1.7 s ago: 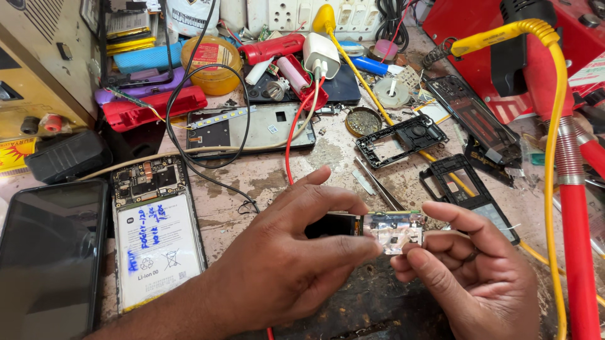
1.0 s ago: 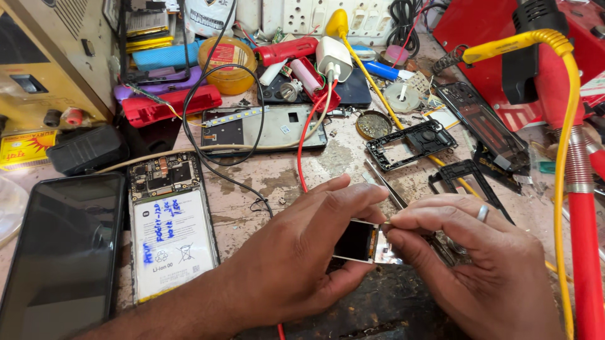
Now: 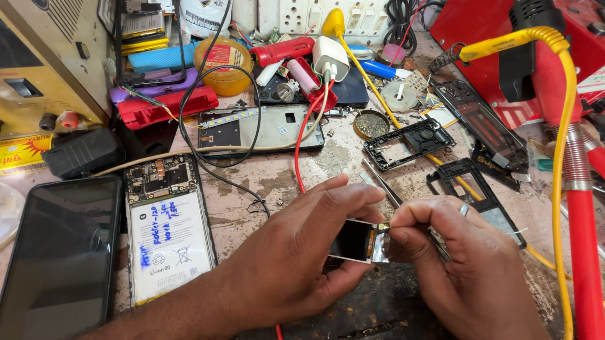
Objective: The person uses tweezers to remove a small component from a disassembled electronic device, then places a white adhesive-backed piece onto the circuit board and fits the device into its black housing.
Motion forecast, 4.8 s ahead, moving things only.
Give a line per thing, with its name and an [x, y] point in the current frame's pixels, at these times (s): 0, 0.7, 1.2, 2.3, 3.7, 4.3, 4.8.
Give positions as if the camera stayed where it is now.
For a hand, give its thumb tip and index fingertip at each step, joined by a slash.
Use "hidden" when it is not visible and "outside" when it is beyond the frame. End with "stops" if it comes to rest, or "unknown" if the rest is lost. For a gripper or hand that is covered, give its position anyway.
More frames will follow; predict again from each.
phone circuit board with small screen: [369, 243] [367, 242] [367, 241] [367, 245] [361, 260] [375, 246] [370, 243]
white adhesive keypad sheet: [381, 247] [386, 249] [392, 252] [415, 241] [385, 268] [391, 266] [391, 265]
left hand: [363, 263]/[375, 191] [361, 264]/[376, 195] [364, 269]/[372, 191] [357, 269]/[375, 198] [352, 282]/[366, 248] [353, 282]/[369, 273] [353, 280]/[369, 275]
right hand: [401, 233]/[406, 223] [400, 231]/[405, 221] [404, 236]/[405, 229] [430, 242]/[434, 225] [409, 264]/[420, 210] [408, 263]/[425, 213] [408, 262]/[425, 216]

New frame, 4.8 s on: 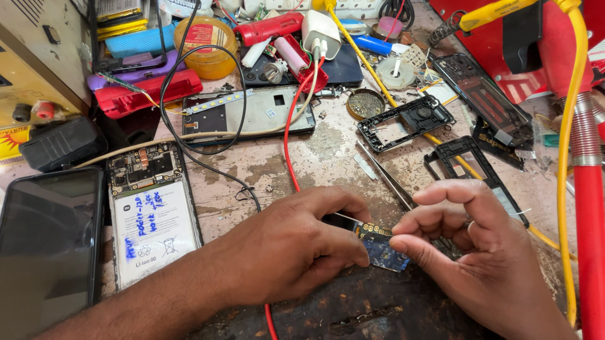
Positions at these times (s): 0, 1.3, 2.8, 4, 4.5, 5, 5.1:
phone circuit board with small screen: [363, 229] [365, 231] [364, 232] [364, 236] [362, 202] stops
white adhesive keypad sheet: [386, 252] [387, 254] [385, 253] [386, 251] [397, 207] stops
left hand: [345, 269]/[362, 263] [346, 271]/[361, 261] [347, 275]/[363, 265] [347, 274]/[361, 266] [345, 246]/[371, 235] stops
right hand: [405, 247]/[422, 199] [406, 249]/[421, 201] [399, 254]/[420, 201] [408, 239]/[433, 199] [456, 218]/[470, 187] [435, 241]/[461, 184] [431, 241]/[460, 184]

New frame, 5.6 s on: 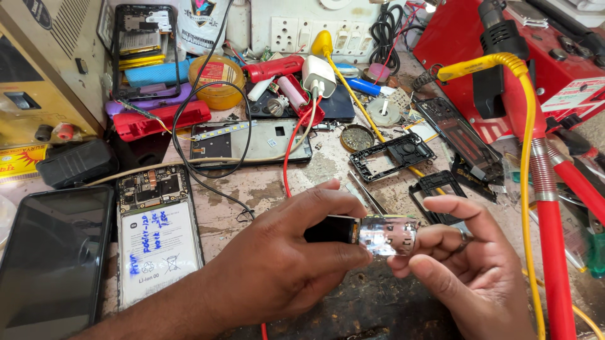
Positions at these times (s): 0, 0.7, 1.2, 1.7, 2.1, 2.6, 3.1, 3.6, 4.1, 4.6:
phone circuit board with small screen: [359, 233] [363, 248] [361, 171] [340, 147] [339, 154] [324, 161] [317, 167] [338, 171] stops
white adhesive keypad sheet: [389, 236] [389, 245] [381, 186] [350, 171] [344, 179] [329, 190] [325, 199] [338, 202] [338, 205] [335, 207]
left hand: [342, 274]/[369, 262] [353, 275]/[370, 230] [358, 227]/[310, 161] [312, 170]/[328, 188] [290, 166]/[298, 164] [314, 179]/[329, 195] [320, 188]/[322, 200] [329, 201]/[344, 194] [328, 201]/[341, 201] [323, 200]/[337, 201]
right hand: [421, 262]/[430, 207] [400, 251]/[390, 220] [395, 189]/[389, 174] [360, 181]/[366, 162] [341, 197]/[345, 168] [322, 217]/[324, 183] [317, 230]/[320, 192] [345, 193]/[340, 186] [364, 183]/[348, 183] [344, 193]/[340, 189]

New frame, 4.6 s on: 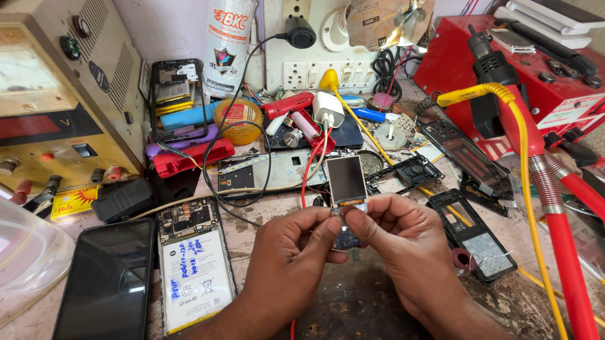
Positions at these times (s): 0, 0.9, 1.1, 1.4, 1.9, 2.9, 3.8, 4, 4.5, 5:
phone circuit board with small screen: [349, 198] [348, 190] [347, 189] [347, 186] [341, 186] [341, 189] [319, 194] stops
white adhesive keypad sheet: [348, 229] [346, 210] [344, 210] [344, 209] [342, 207] [338, 208] [329, 206] stops
left hand: [337, 223]/[349, 223] [340, 227]/[350, 219] [335, 223]/[343, 212] [332, 218]/[343, 204] [331, 216]/[339, 211] [337, 226]/[338, 204] [324, 207]/[340, 200] [326, 208]/[340, 196] [328, 218]/[335, 190] [328, 217]/[331, 190]
right hand: [355, 216]/[351, 213] [350, 219]/[342, 206] [354, 219]/[343, 203] [357, 212]/[341, 200] [341, 232]/[332, 204] [353, 217]/[337, 202] [336, 242]/[340, 213] [337, 245]/[341, 212] [340, 247]/[346, 215] [338, 242]/[346, 211]

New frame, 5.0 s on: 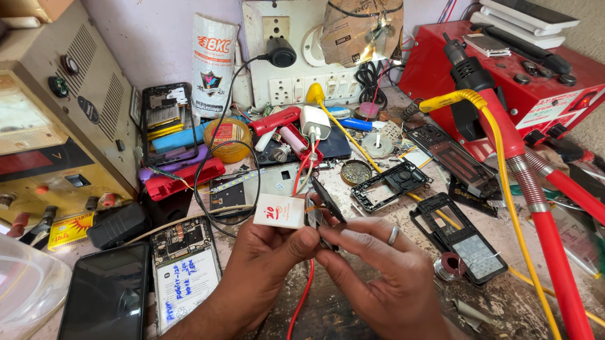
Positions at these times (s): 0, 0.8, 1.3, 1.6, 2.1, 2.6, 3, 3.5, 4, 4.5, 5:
phone circuit board with small screen: [304, 210] [308, 209] [307, 224] [310, 227] [302, 222] [296, 219] [343, 259] [383, 291] [389, 293] [382, 293] [376, 293]
black phone housing: [389, 185] [389, 185] [389, 185] [389, 185] [382, 193] [353, 303] [380, 315] stops
left hand: [311, 234]/[316, 205] [320, 233]/[316, 220] [327, 241]/[319, 219] [327, 247]/[321, 219] [317, 236]/[315, 209] [304, 233]/[306, 202] [354, 290]/[354, 250] [383, 330]/[380, 276] [383, 336]/[372, 278] [377, 335]/[367, 266] outside/[365, 246]
right hand: [322, 258]/[327, 227] [349, 238]/[350, 214] [410, 220]/[402, 208] [449, 214]/[456, 189] [404, 209]/[368, 165] [368, 329]/[344, 262] [370, 310]/[373, 240] [415, 328]/[402, 260] [422, 325]/[412, 262] [419, 308]/[411, 263] [409, 282]/[406, 243]

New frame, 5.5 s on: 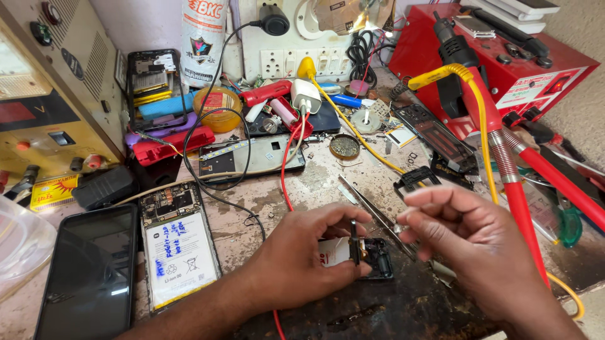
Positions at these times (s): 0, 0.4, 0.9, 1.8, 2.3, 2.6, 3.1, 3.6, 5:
phone circuit board with small screen: [348, 249] [340, 243] [345, 245] [345, 256] [342, 254] [342, 256] [340, 258] [338, 261] [322, 262]
small round metal component: [398, 229] [398, 229] [391, 231] [379, 237] [384, 241] hidden hidden hidden [353, 243]
left hand: [365, 274]/[368, 223] [359, 266]/[361, 214] [355, 270]/[363, 216] [347, 280]/[363, 235] [345, 276]/[355, 231] [345, 277]/[359, 230] [348, 284]/[362, 237] [339, 289]/[358, 238] [323, 280]/[347, 249]
right hand: [407, 225]/[402, 205] [379, 262]/[395, 247] [383, 262]/[388, 255] [390, 240]/[381, 225] [387, 237]/[384, 221] [387, 254]/[378, 233] [381, 257]/[372, 242] [374, 263]/[370, 248] [377, 270]/[375, 258]

